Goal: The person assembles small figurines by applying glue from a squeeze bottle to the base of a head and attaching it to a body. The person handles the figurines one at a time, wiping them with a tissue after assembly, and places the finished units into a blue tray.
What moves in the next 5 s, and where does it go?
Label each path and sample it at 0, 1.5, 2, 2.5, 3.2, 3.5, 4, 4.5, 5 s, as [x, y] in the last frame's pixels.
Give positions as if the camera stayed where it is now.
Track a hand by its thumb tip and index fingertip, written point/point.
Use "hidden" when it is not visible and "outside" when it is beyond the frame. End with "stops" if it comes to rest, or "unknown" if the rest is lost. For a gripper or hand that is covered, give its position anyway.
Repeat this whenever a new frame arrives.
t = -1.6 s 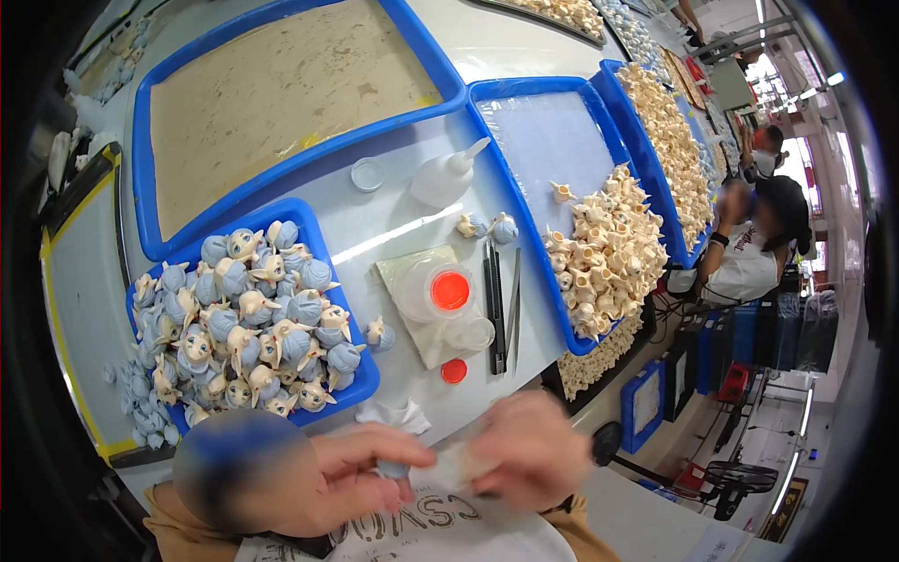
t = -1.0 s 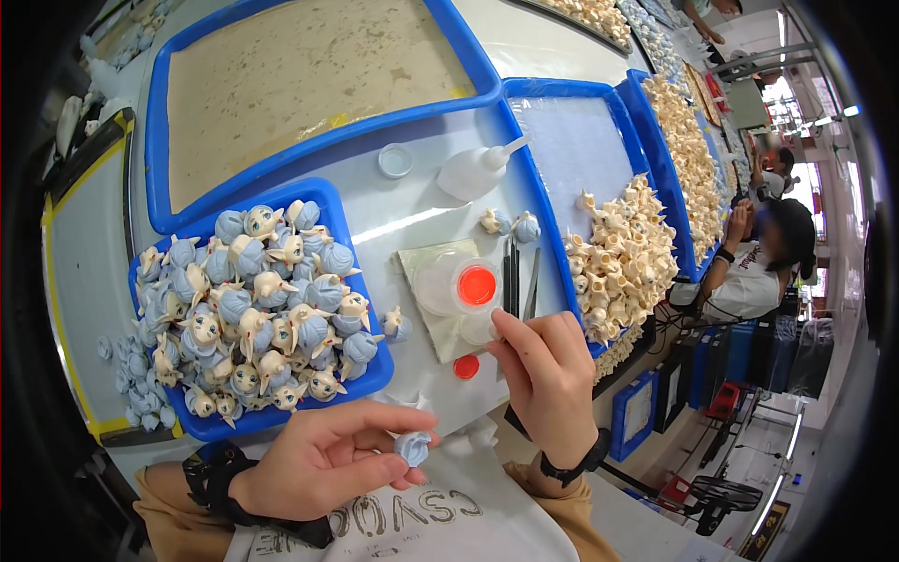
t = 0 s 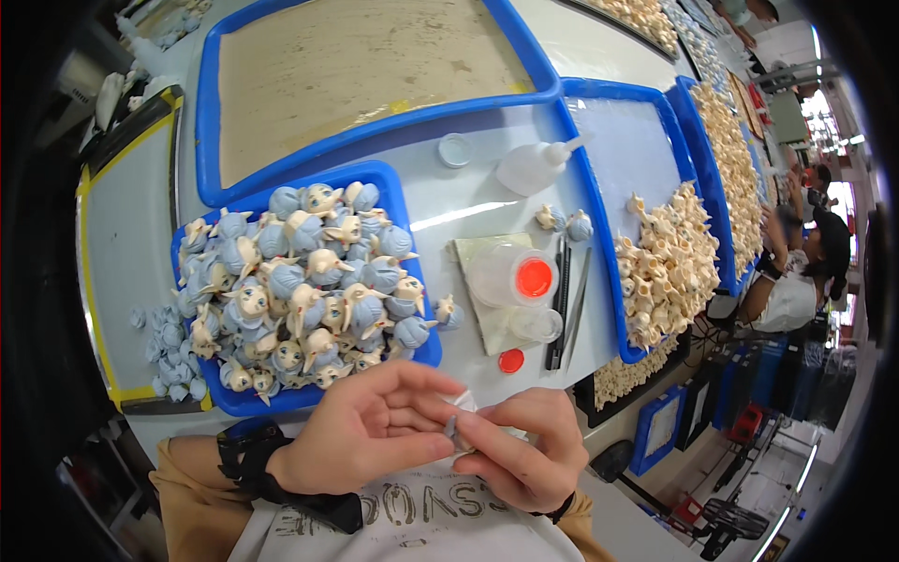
translucent glue squeeze bottle: [532, 167] [532, 167] [532, 167] [610, 187] [626, 385] [634, 379] [633, 382] [622, 384] [636, 372]
left hand: [440, 452]/[453, 385] [210, 393]/[154, 296] [201, 383]/[168, 317] [194, 389]/[160, 306] [184, 369]/[170, 306] [186, 368]/[169, 299] [191, 361]/[155, 283] [186, 361]/[170, 298] [179, 352]/[169, 298]
right hand: [450, 462]/[469, 418] [336, 356]/[253, 326] [597, 223]/[624, 145] [593, 203]/[601, 175] [619, 401]/[617, 359] [624, 393]/[624, 355] [623, 399]/[620, 359] [611, 401]/[609, 360] [624, 390]/[629, 345]

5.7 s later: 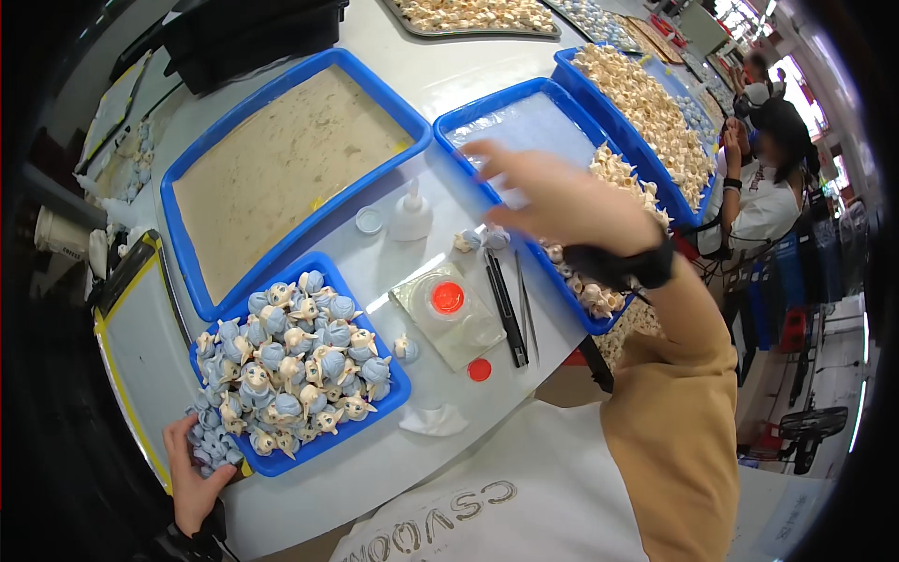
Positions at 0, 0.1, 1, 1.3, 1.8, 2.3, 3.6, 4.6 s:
bunch of light blue hair pieces: hidden hidden [205, 431] [187, 445] [166, 439] [168, 431] [359, 491] [394, 481]
cream figurine head: hidden hidden hidden [613, 164] [669, 235] hidden hidden hidden
left hand: [229, 476]/[197, 425] [225, 475]/[195, 433] [222, 447]/[196, 419] [205, 455]/[184, 434] [181, 443]/[166, 429] [183, 437]/[168, 422] [335, 466]/[387, 456] [390, 468]/[425, 464]
right hand: [490, 209]/[472, 157] [560, 152]/[554, 119] [611, 184]/[608, 172] [635, 158]/[641, 159] [685, 253]/[673, 217] [447, 511]/[421, 505] [392, 500]/[361, 472] [407, 470]/[398, 447]

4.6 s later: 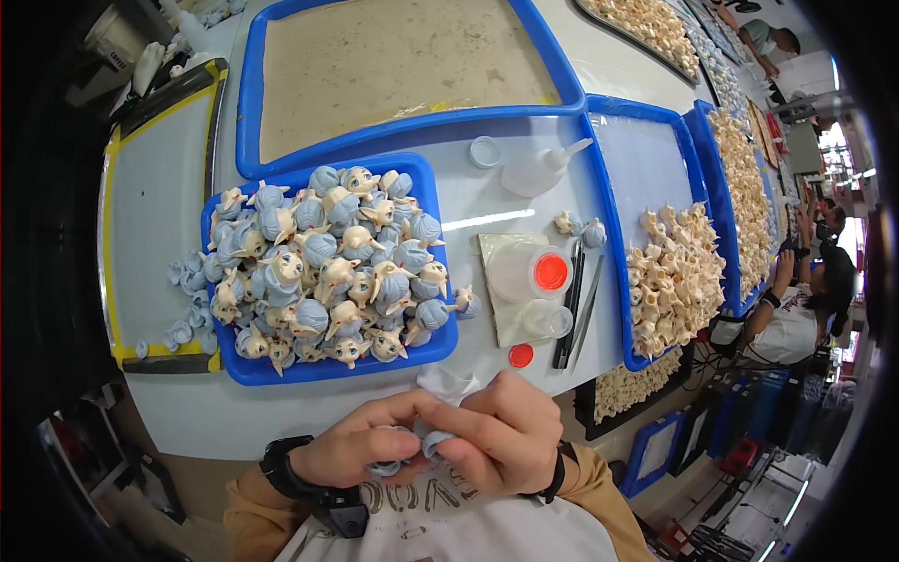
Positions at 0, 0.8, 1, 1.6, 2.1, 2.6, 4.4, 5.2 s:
bunch of light blue hair pieces: [409, 445] [410, 438] [419, 444] [419, 422] [415, 412] [414, 412] [422, 424] [425, 422]
cream figurine head: hidden [506, 412] [504, 414] [523, 384] [460, 404] [599, 361] [567, 326] [574, 333]
left hand: [411, 429]/[443, 435] [402, 411]/[439, 410] [416, 428]/[445, 428] [421, 430]/[454, 416] [423, 423]/[448, 388] [412, 436]/[443, 406] [431, 439]/[456, 416] [433, 440]/[459, 416]
right hand: [435, 439]/[433, 410] [430, 461]/[433, 409] [430, 471]/[428, 413] [508, 404]/[502, 361] [439, 436]/[454, 383] [587, 372]/[611, 339] [569, 344]/[576, 313] [572, 344]/[585, 321]

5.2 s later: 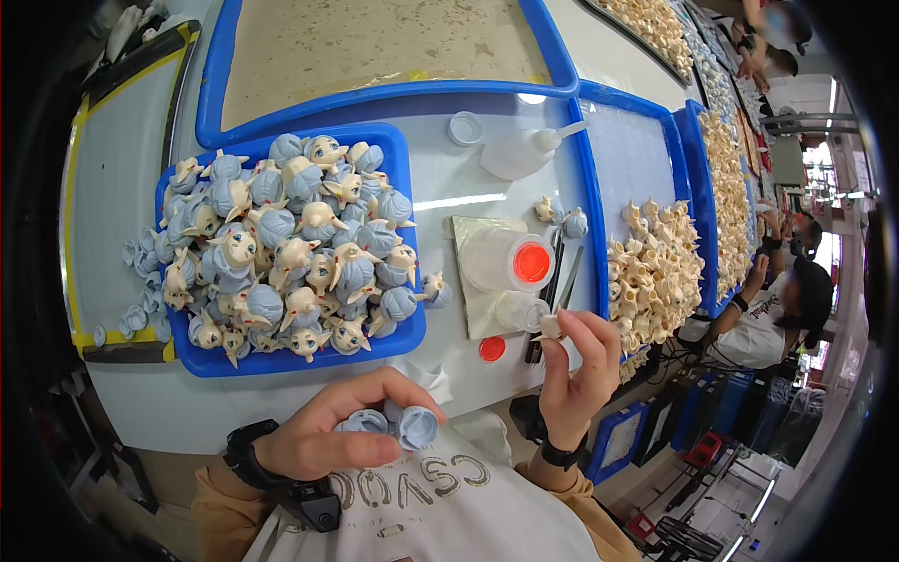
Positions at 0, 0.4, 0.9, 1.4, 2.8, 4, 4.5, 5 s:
bunch of light blue hair pieces: [392, 426] [391, 425] [392, 427] [395, 425] [350, 446] [336, 465] [363, 463] [368, 442]
cream figurine head: [551, 327] [553, 331] [553, 330] [556, 337] [413, 458] hidden hidden hidden
left hand: [402, 448]/[428, 416] [403, 446]/[427, 415] [403, 446]/[430, 414] [398, 442]/[439, 413] [403, 470]/[404, 438] [354, 491]/[388, 438] [393, 492]/[428, 450] [400, 476]/[420, 434]
right hand: [547, 339]/[564, 316] [546, 341]/[566, 322] [547, 340]/[565, 323] [548, 350]/[570, 335] [401, 465]/[395, 422] [626, 211]/[624, 186] [503, 493]/[507, 475] [425, 468]/[427, 443]

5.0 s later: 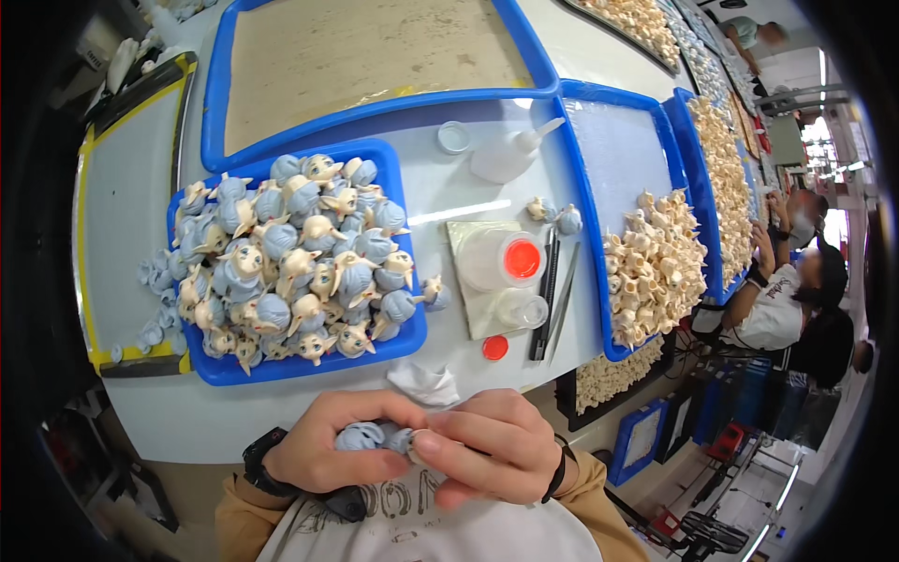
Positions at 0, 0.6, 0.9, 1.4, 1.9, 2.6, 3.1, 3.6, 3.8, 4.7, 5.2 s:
bunch of light blue hair pieces: [375, 438] [371, 426] [367, 421] [368, 415] [369, 416] [376, 418] [376, 421] [360, 411] [358, 408] [176, 443] [379, 437]
cream figurine head: [419, 445] [503, 421] [571, 332] [552, 323] [544, 316] [552, 328] [551, 331] [422, 422] [410, 414] [210, 368] [210, 368]
left hand: [406, 471]/[426, 430] [387, 444]/[422, 411] [371, 432]/[416, 400] [380, 431]/[418, 394] [387, 437]/[421, 398] [397, 448]/[421, 402] [403, 454]/[409, 406] [411, 445]/[414, 395] [416, 431]/[415, 403] [195, 430]/[192, 413] [367, 425]/[398, 413]
right hand: [430, 462]/[429, 434] [509, 427]/[513, 398] [555, 349]/[580, 320] [533, 340]/[565, 316] [534, 334]/[555, 302] [539, 340]/[567, 319] [536, 348]/[568, 328] [420, 445]/[435, 405] [417, 434]/[424, 388] [647, 343]/[662, 313] [664, 185]/[667, 171]

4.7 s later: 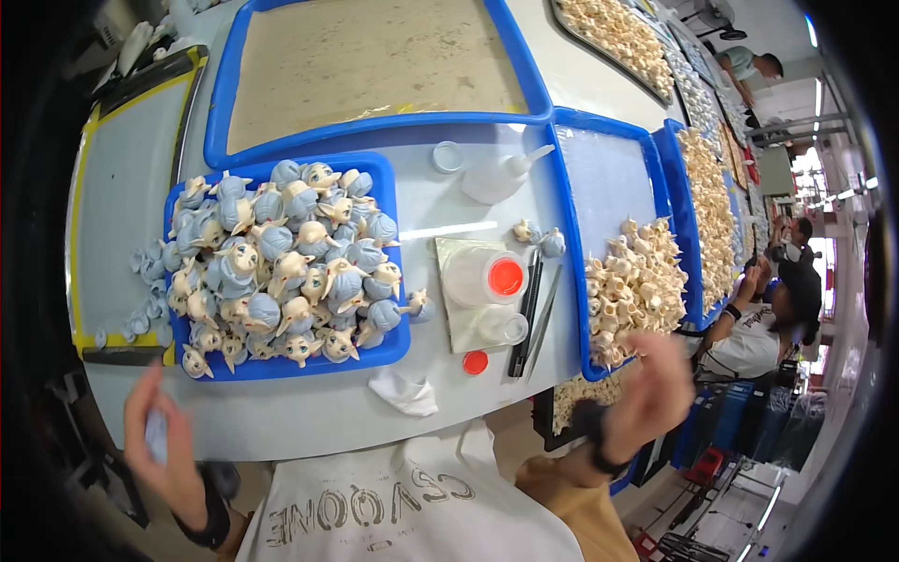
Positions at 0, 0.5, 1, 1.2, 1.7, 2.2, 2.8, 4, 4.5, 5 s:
bunch of light blue hair pieces: [156, 437] [355, 440] [384, 424] [374, 428] [353, 432] [360, 439] [358, 461] [343, 420] [341, 432] hidden
cream figurine head: hidden hidden [435, 436] [443, 433] [546, 346] [524, 334] [524, 338] [406, 426] [402, 439] [240, 374]
left hand: [175, 425]/[172, 409] [344, 428]/[374, 419] [376, 440]/[409, 402] [371, 440]/[409, 399] [371, 460]/[388, 417] [353, 457]/[384, 425] [384, 495]/[407, 468] [389, 445]/[390, 402] [386, 456]/[378, 431] [241, 397]/[252, 362]
right hand: [618, 360]/[633, 331] [642, 209]/[646, 195] [432, 452]/[445, 436] [428, 458]/[446, 427] [528, 355]/[560, 326] [509, 351]/[533, 314] [510, 352]/[533, 323] [398, 453]/[404, 406] [393, 458]/[395, 411] [407, 473]/[427, 383]

